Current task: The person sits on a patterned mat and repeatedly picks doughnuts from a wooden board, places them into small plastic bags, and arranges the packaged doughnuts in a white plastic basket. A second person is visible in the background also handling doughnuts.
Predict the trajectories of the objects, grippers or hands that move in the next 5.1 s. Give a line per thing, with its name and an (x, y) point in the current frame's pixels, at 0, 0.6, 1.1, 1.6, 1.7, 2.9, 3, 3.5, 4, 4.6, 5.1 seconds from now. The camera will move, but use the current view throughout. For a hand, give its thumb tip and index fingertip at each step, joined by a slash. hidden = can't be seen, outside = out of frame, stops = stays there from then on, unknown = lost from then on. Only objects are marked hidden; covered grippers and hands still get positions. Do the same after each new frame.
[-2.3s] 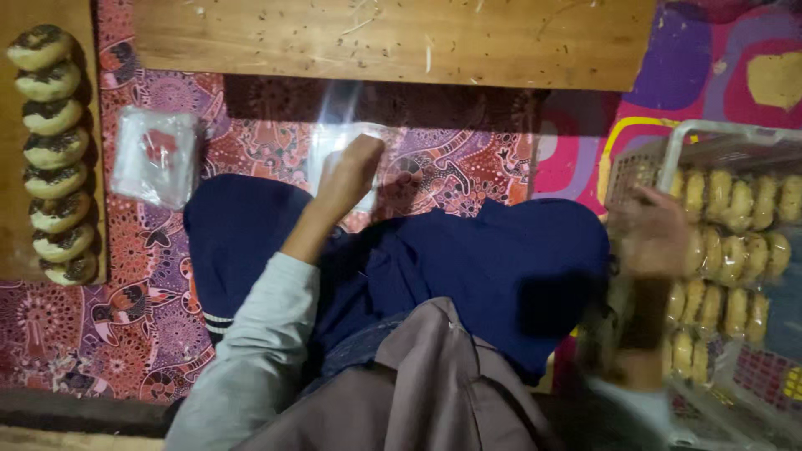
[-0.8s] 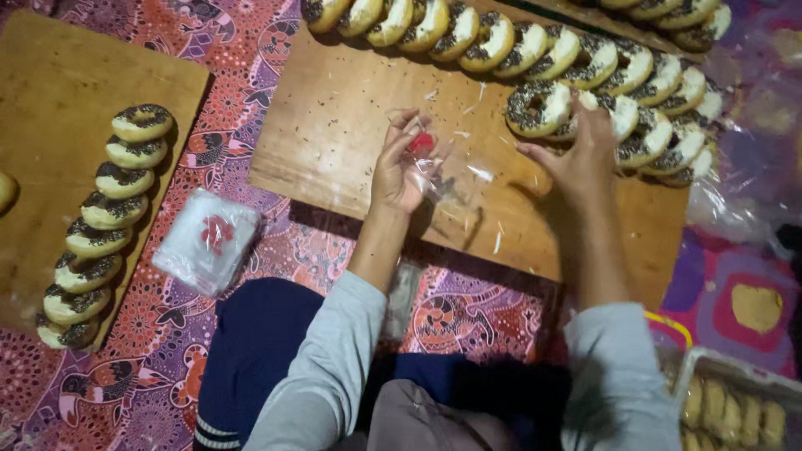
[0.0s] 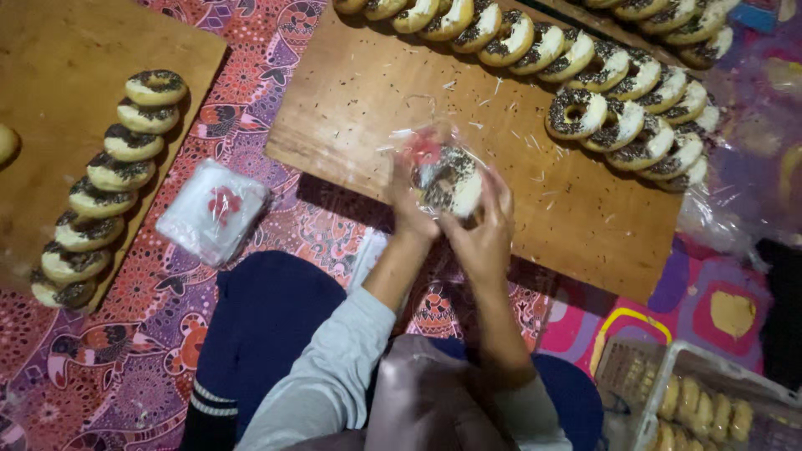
doughnut with chocolate sprinkles and white topping: (449, 185) (418, 223) (272, 381) (282, 375) (278, 381) (278, 369) (265, 353) (398, 288) (441, 319) stops
small clear plastic bag with red logo: (436, 169) (415, 233) (271, 374) (275, 377) (275, 380) (277, 364) (265, 350) (398, 289) (441, 319) stops
small clear plastic bag with red logo: hidden hidden (378, 284) (378, 284) (378, 284) (378, 284) (378, 284) (378, 284) (400, 278) (426, 255) (444, 258)
left hand: (408, 161)/(436, 141) (450, 301)/(447, 279) (271, 330)/(278, 324) (280, 350)/(283, 341) (275, 352)/(280, 344) (244, 330)/(266, 326) (236, 344)/(251, 343) (370, 296)/(363, 290) (402, 283)/(404, 269) (433, 286)/(435, 279) (471, 306)/(462, 310)
right hand: (442, 209)/(485, 165) (437, 239)/(448, 203) (288, 353)/(288, 344) (311, 312)/(297, 288) (338, 292)/(332, 265) (316, 316)/(312, 315) (316, 311)/(319, 315) (418, 282)/(414, 284) (425, 264)/(439, 252) (445, 284)/(447, 252) (460, 268)/(459, 245)

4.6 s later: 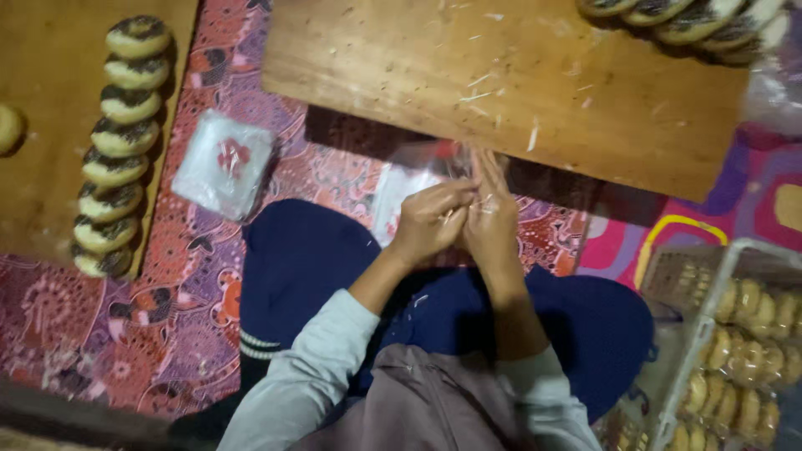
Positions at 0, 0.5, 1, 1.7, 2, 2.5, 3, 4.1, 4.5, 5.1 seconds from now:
doughnut with chocolate sprinkles and white topping: (608, 5) (608, 5) (608, 5) (573, 90) (486, 132) (485, 132) (382, 211) (295, 308) (329, 300) (317, 271)
small clear plastic bag with red logo: (449, 163) (470, 167) (490, 119) (444, 104) (470, 114) (482, 141) (383, 221) (285, 309) (323, 300) (315, 273)
left hand: (457, 200)/(459, 192) (498, 219)/(489, 222) (472, 131)/(476, 95) (411, 83)/(428, 75) (408, 91)/(440, 73) (485, 204)/(444, 162) (406, 261)/(406, 235) (280, 300)/(284, 285) (278, 265)/(308, 261) (289, 287)/(287, 303)
right hand: (470, 196)/(472, 159) (486, 182)/(484, 156) (480, 160)/(493, 127) (560, 117)/(598, 57) (473, 168)/(519, 117) (468, 168)/(514, 121) (401, 235)/(405, 185) (361, 287)/(354, 248) (355, 256)/(335, 256) (378, 253)/(388, 265)

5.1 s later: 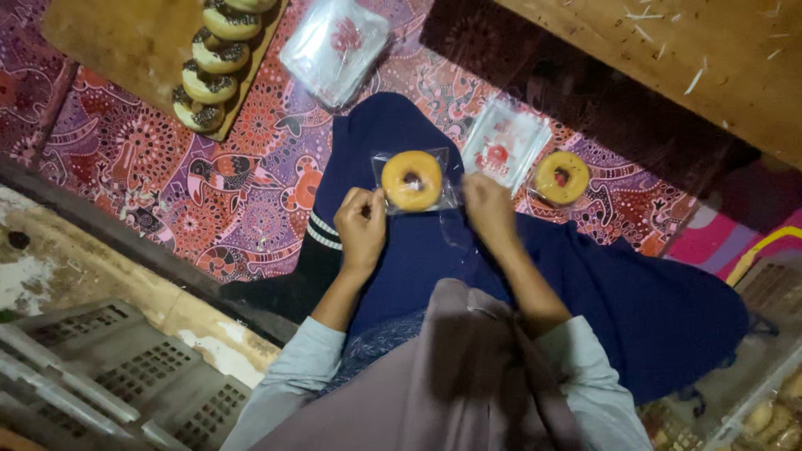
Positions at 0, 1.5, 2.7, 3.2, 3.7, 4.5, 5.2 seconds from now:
doughnut with chocolate sprinkles and white topping: (561, 178) (760, 329) outside outside outside hidden hidden
doughnut with chocolate sprinkles and white topping: (411, 180) (764, 318) outside outside outside outside hidden
small clear plastic bag with red logo: (561, 178) (760, 329) outside outside outside hidden hidden
small clear plastic bag with red logo: (411, 180) (762, 316) outside outside outside outside hidden
small clear plastic bag with red logo: (505, 147) (505, 147) (540, 137) (542, 136) (553, 141) (572, 157) (593, 160)
left hand: (380, 192)/(375, 207) (505, 114)/(498, 96) (533, 152)/(539, 148) (538, 156)/(542, 151) (557, 168)/(572, 164) (601, 206)/(623, 200) (583, 133)/(600, 79)
right hand: (471, 177)/(478, 193) (755, 344)/(773, 326) (731, 448)/outside (748, 446)/outside (709, 418)/(721, 422) (778, 437)/(800, 437) (640, 159)/(641, 149)

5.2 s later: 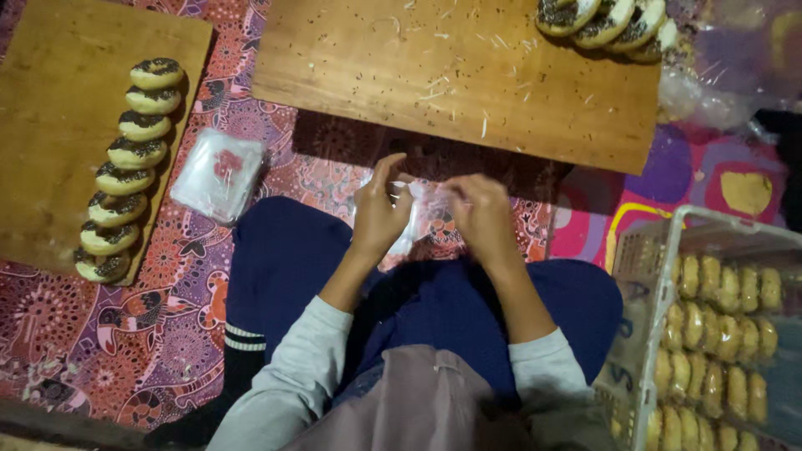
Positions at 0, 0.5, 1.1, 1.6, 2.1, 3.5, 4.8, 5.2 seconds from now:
doughnut with chocolate sprinkles and white topping: (566, 13) (566, 13) (566, 13) (566, 13) (555, 19) (322, 193) (283, 298) (272, 269)
small clear plastic bag with red logo: (420, 207) (417, 151) (490, 151) (484, 76) (437, 69) (328, 198) (287, 292) (274, 269)
left hand: (409, 190)/(402, 152) (449, 171)/(460, 159) (462, 154)/(465, 148) (459, 101)/(444, 70) (402, 58)/(424, 58) (370, 232)/(367, 207) (245, 275)/(278, 257) (259, 282)/(267, 295)
right hand: (446, 197)/(444, 190) (479, 171)/(498, 129) (483, 169)/(474, 146) (476, 140)/(474, 94) (547, 64)/(578, 2) (374, 205)/(373, 173) (328, 276)/(315, 262) (328, 244)/(334, 255)

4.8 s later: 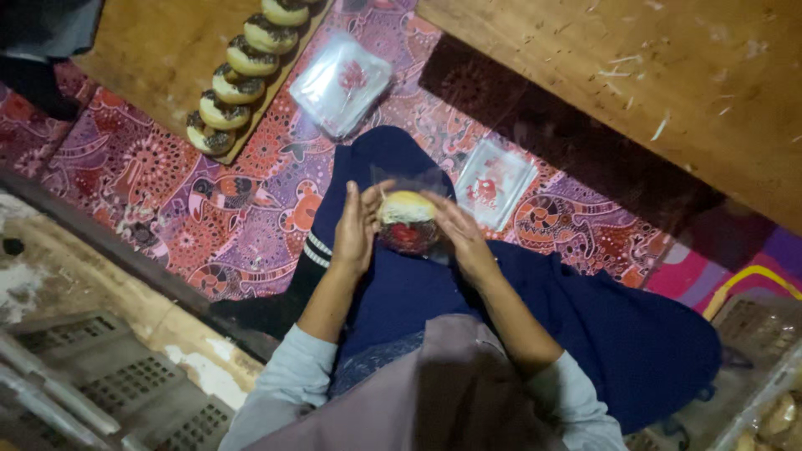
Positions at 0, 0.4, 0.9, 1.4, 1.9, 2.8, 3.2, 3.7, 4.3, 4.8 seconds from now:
doughnut with chocolate sprinkles and white topping: (407, 222) (418, 189) (520, 182) (546, 217) stops
doughnut with chocolate sprinkles and white topping: outside outside outside outside outside outside outside (670, 106) (673, 119) (513, 204)
small clear plastic bag with red logo: (410, 215) (418, 189) (520, 182) (546, 217) stops
small clear plastic bag with red logo: (494, 184) (494, 184) (494, 184) (512, 172) (552, 145) (679, 84) (654, 49) (755, 47) (738, 106) (544, 214)
left hand: (359, 182)/(390, 175) (376, 195)/(377, 210) (490, 171)/(485, 163) (484, 163)/(492, 154) (518, 158)/(515, 123) (555, 89)/(552, 74) (554, 69)/(557, 60) (575, 76)/(589, 55) (633, 203)/(648, 185) (480, 209)/(485, 200)
right hand: (436, 212)/(424, 193) (455, 179)/(453, 192) (537, 175)/(532, 170) (534, 150)/(563, 150) (521, 157)/(520, 150) (648, 132)/(656, 144) (774, 97)/outside (606, 156)/(676, 115) (646, 148)/(682, 110) (511, 207)/(509, 186)

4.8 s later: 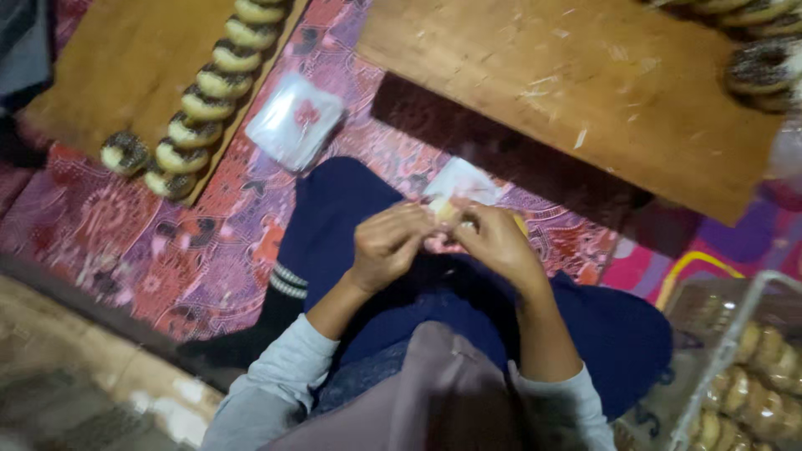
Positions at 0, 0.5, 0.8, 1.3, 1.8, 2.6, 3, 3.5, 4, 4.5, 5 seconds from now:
doughnut with chocolate sprinkles and white topping: (441, 219) (339, 265) (351, 264) (363, 236) (364, 253) (357, 231) (367, 229) (499, 228) (499, 241) stops
small clear plastic bag with red logo: (441, 219) (343, 260) (354, 260) (365, 227) (368, 243) (357, 229) (367, 229) (499, 228) (499, 241) stops
small clear plastic bag with red logo: (464, 184) (464, 184) (464, 184) (464, 184) (464, 184) (464, 184) (464, 184) (465, 196) (465, 204) (544, 170) (560, 138)
left hand: (423, 229)/(427, 220) (334, 231)/(342, 228) (343, 239)/(348, 230) (350, 240)/(355, 230) (337, 242)/(344, 233) (317, 232)/(324, 237) (334, 243)/(333, 250) (472, 160)/(456, 141) (471, 175)/(468, 166) (519, 220)/(529, 210) (532, 113)/(534, 88)
right hand: (455, 226)/(452, 207) (340, 240)/(334, 224) (360, 236)/(345, 215) (394, 251)/(395, 222) (405, 203)/(406, 202) (391, 211)/(396, 228) (402, 235)/(407, 242) (527, 217)/(532, 216) (489, 175)/(485, 169) (529, 199)/(550, 157) (683, 130)/(729, 97)

